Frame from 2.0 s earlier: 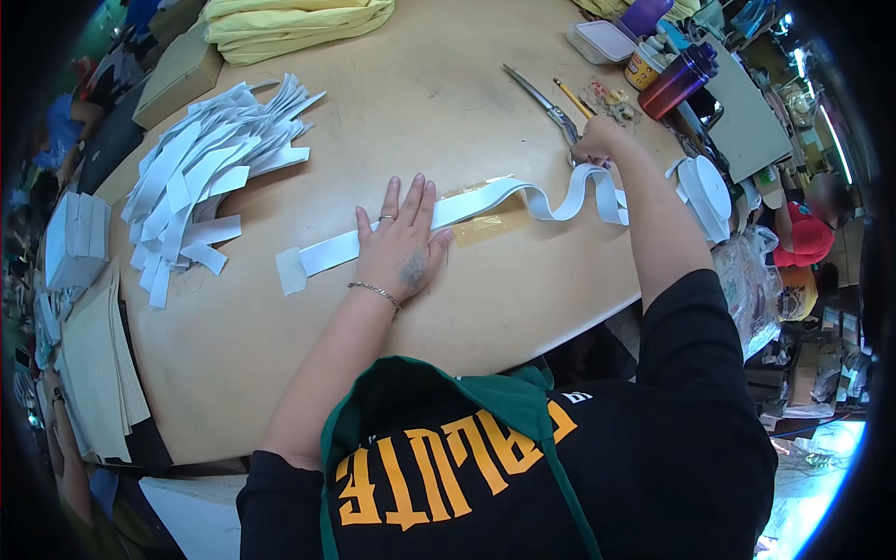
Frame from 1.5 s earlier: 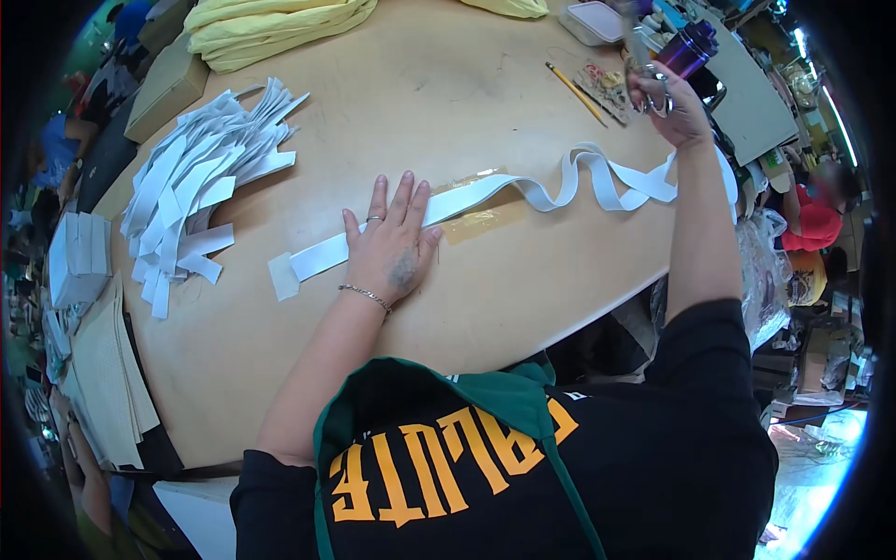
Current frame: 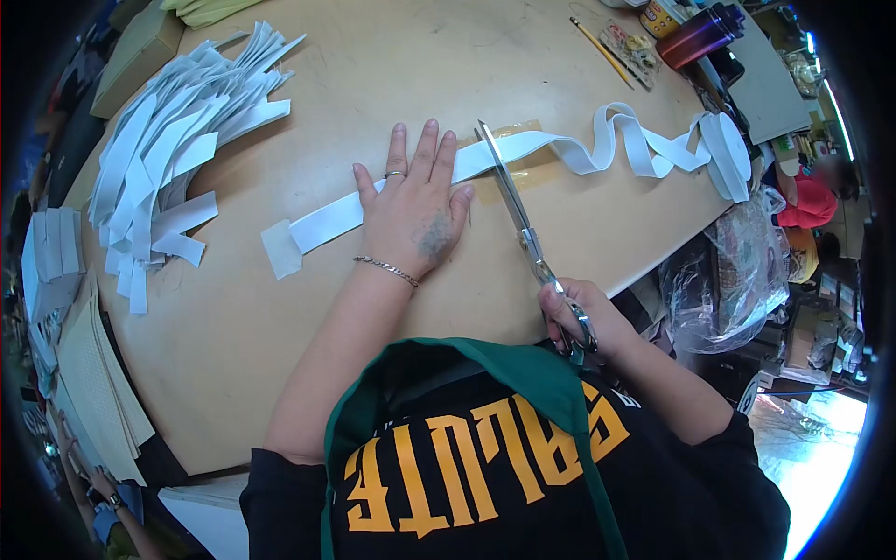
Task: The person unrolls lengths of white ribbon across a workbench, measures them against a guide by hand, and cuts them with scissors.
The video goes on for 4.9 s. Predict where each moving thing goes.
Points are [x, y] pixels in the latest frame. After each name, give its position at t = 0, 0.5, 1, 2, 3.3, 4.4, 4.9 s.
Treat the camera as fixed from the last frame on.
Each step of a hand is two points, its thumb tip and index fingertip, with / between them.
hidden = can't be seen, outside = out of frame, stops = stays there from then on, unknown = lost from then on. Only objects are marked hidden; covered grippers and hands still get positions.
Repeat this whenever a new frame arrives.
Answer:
large metal scissors: [529, 242] [532, 243] [610, 229] [564, 41] stops
long white ribbon: hidden [548, 134] [626, 139] [645, 135] [621, 148] [642, 129] [693, 231]
right hand: [537, 286]/[548, 321] [523, 293]/[550, 325] [648, 276]/[617, 315] [557, 123]/[547, 114] [468, 169]/[469, 145] [557, 104]/[559, 100] [537, 287]/[542, 257]

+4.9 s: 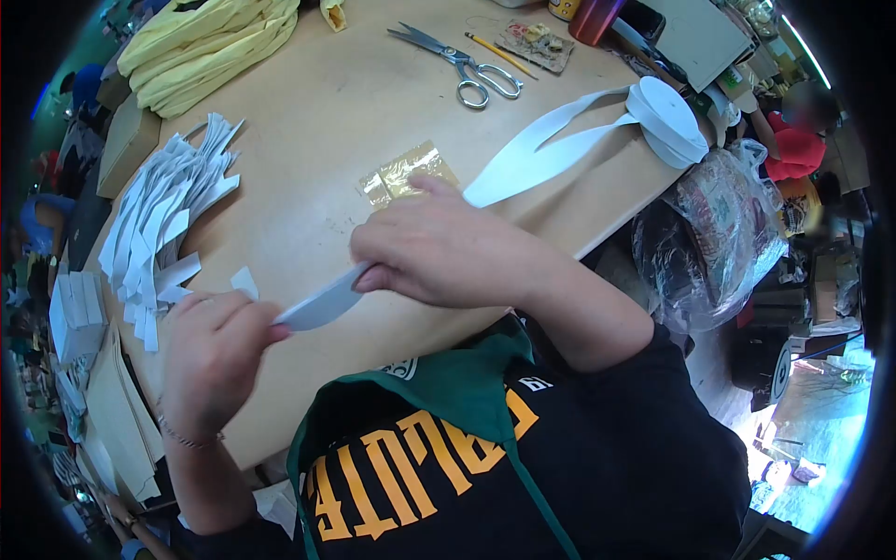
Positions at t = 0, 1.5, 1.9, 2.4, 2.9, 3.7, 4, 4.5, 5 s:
long white ribbon: [490, 185] [265, 460] [227, 347] [394, 202] [372, 247] [347, 281] [347, 278] [339, 288] [331, 232]
left hand: [274, 324]/[263, 320] [167, 424]/[152, 420] [141, 333]/[146, 343] [297, 288]/[291, 292] [248, 310]/[240, 286] [260, 305]/[262, 296] [261, 304]/[261, 288] [240, 306]/[251, 294] [228, 302]/[238, 300]
right hand: [375, 279]/[379, 255] [203, 424]/[155, 348] [464, 351]/[423, 341] [558, 102]/[526, 70] [306, 290]/[313, 285] [257, 292]/[270, 290] [261, 290]/[274, 290] [261, 306]/[273, 305] [440, 147]/[454, 140]

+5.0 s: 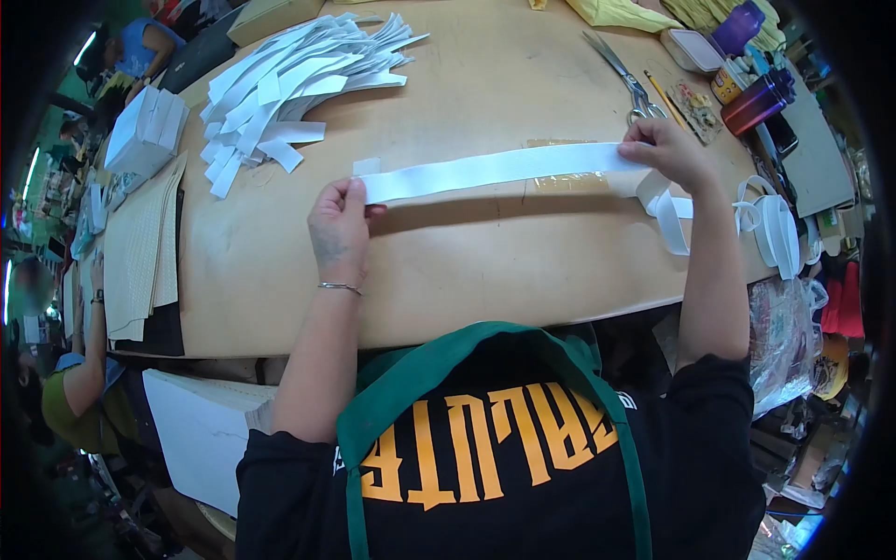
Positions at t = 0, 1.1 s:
left hand: [352, 178]/[361, 183] [382, 175]/[378, 163]
right hand: [617, 151]/[627, 152] [400, 172]/[399, 160]

